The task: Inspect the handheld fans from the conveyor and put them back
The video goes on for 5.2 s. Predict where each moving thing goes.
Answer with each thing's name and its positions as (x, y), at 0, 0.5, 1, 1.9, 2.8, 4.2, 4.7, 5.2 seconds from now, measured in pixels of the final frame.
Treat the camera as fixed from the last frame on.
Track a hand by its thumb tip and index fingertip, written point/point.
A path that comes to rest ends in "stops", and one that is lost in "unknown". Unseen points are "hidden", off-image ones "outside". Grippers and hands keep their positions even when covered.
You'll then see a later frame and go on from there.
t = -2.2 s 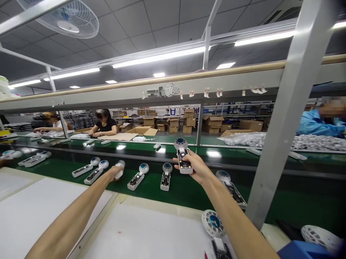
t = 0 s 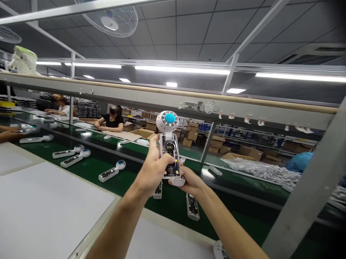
white handheld fan: (169, 142) (216, 159) (234, 168) (233, 169) (237, 169) (179, 182) (167, 186) (167, 186)
white handheld fan: (178, 180) (216, 172) (244, 171) (249, 175) (260, 177) (214, 191) (198, 204) (190, 203)
white handheld fan: (192, 204) (192, 204) (192, 204) (192, 204) (192, 204) (192, 204) (192, 204) (164, 171)
left hand: (176, 157)/(167, 136) (196, 169)/(183, 142) (204, 178)/(191, 147) (205, 182)/(190, 148) (208, 177)/(190, 148) (182, 176)/(178, 175) (144, 170)/(140, 165) (141, 163)/(140, 165)
right hand: (171, 168)/(170, 165) (204, 183)/(204, 155) (219, 181)/(221, 153) (224, 178)/(226, 152) (229, 182)/(231, 153) (198, 178)/(200, 180) (196, 197)/(198, 199) (210, 177)/(207, 179)

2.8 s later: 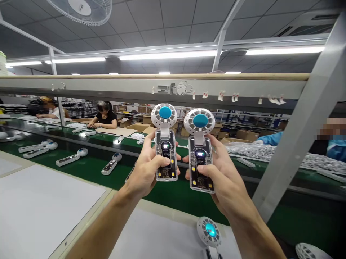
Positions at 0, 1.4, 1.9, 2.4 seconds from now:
white handheld fan: (165, 142) (159, 169) (147, 174) (147, 174)
white handheld fan: (200, 149) (192, 173) (184, 188) (177, 187)
white handheld fan: (130, 175) (130, 175) (130, 175) (136, 159)
left hand: (172, 158)/(162, 133) (168, 164)/(164, 163) (134, 163)/(130, 159) (129, 156)/(128, 158)
right hand: (195, 162)/(202, 134) (181, 164)/(185, 165) (185, 182)/(187, 183) (194, 162)/(193, 164)

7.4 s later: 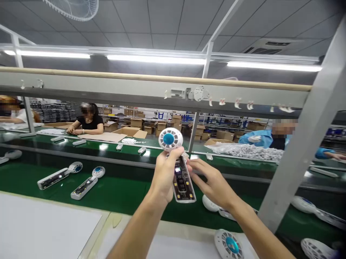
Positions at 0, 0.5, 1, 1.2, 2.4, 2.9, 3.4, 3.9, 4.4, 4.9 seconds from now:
white handheld fan: (178, 165) (177, 178) (176, 183) (161, 189) (130, 187) stops
white handheld fan: (219, 208) (219, 208) (219, 208) (219, 208) (219, 208) (194, 181) (173, 159) (178, 156) stops
white handheld fan: hidden (236, 202) (222, 198) (219, 198) (201, 190) (226, 184) (290, 168) (252, 160) (243, 162) (245, 162)
right hand: (191, 173)/(184, 168) (221, 172)/(215, 166) (214, 199)/(214, 196) (214, 202)/(215, 200) (196, 204)/(199, 201) unknown

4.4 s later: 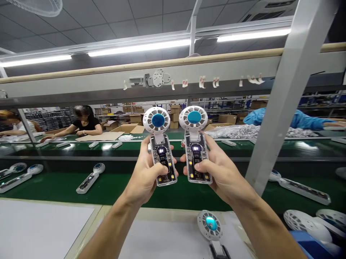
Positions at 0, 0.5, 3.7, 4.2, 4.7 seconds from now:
white handheld fan: (160, 145) (160, 147) hidden hidden (53, 185)
white handheld fan: (196, 144) (197, 144) hidden hidden (102, 190)
white handheld fan: (299, 187) (299, 187) hidden hidden (213, 143)

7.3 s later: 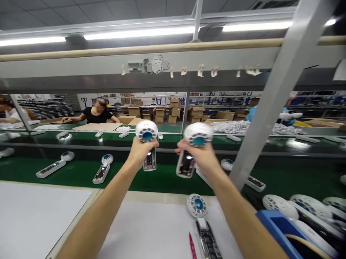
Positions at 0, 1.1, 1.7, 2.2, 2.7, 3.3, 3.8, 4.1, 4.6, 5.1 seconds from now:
white handheld fan: (148, 145) (34, 163) stops
white handheld fan: (192, 149) hidden (61, 167) stops
white handheld fan: (204, 177) (204, 177) (188, 171) (175, 174) (174, 157) (154, 124) (148, 123) (147, 124) (143, 123) (145, 125)
white handheld fan: (244, 176) (244, 176) (244, 176) (199, 172) (185, 154) (204, 122) (196, 124) stops
left hand: (159, 145)/(154, 144) (176, 169)/(179, 162) (187, 185)/(186, 180) (170, 173)/(165, 171) (163, 154)/(164, 155) (164, 146)/(153, 124) (163, 148)/(156, 121) (165, 148)/(157, 122) (163, 147)/(155, 122) (164, 145)/(158, 124)

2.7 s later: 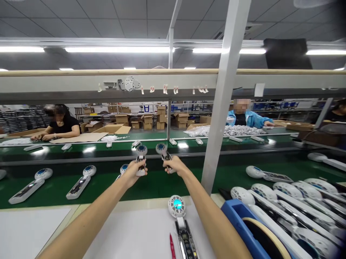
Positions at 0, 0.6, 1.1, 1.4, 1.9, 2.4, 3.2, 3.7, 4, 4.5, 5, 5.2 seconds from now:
white handheld fan: (141, 160) (105, 134) (86, 133) (79, 134) (82, 134) (87, 135) (91, 148) (91, 146) (32, 161) (128, 158) (137, 176) (134, 173)
white handheld fan: (165, 158) (169, 129) (163, 131) (162, 132) (161, 131) (161, 132) (164, 131) (163, 148) (163, 156) (163, 165) (151, 175) (151, 175)
left hand: (145, 159)/(146, 161) (137, 152)/(130, 133) (135, 154)/(131, 130) (136, 154)/(132, 131) (134, 153)/(130, 131) (135, 151)/(133, 132) (140, 146)/(136, 141) (119, 145)/(111, 143) (80, 144)/(71, 146) (138, 151)/(125, 136) (140, 167)/(138, 157) (136, 165)/(135, 155)
right hand: (162, 160)/(163, 162) (164, 147)/(165, 130) (158, 150)/(161, 132) (159, 150)/(159, 135) (158, 149)/(162, 129) (161, 149)/(162, 130) (164, 145)/(167, 130) unknown

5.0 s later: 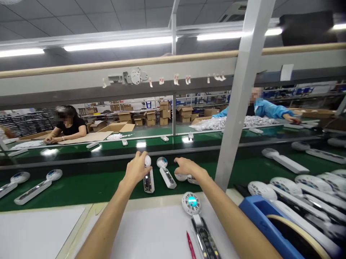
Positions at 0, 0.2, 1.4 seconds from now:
white handheld fan: (148, 174) (144, 171) (122, 182)
left hand: (149, 164)/(147, 155) (146, 163)/(143, 153) outside
right hand: (174, 169)/(174, 163) (178, 176)/(178, 171) (248, 244)/(238, 241)

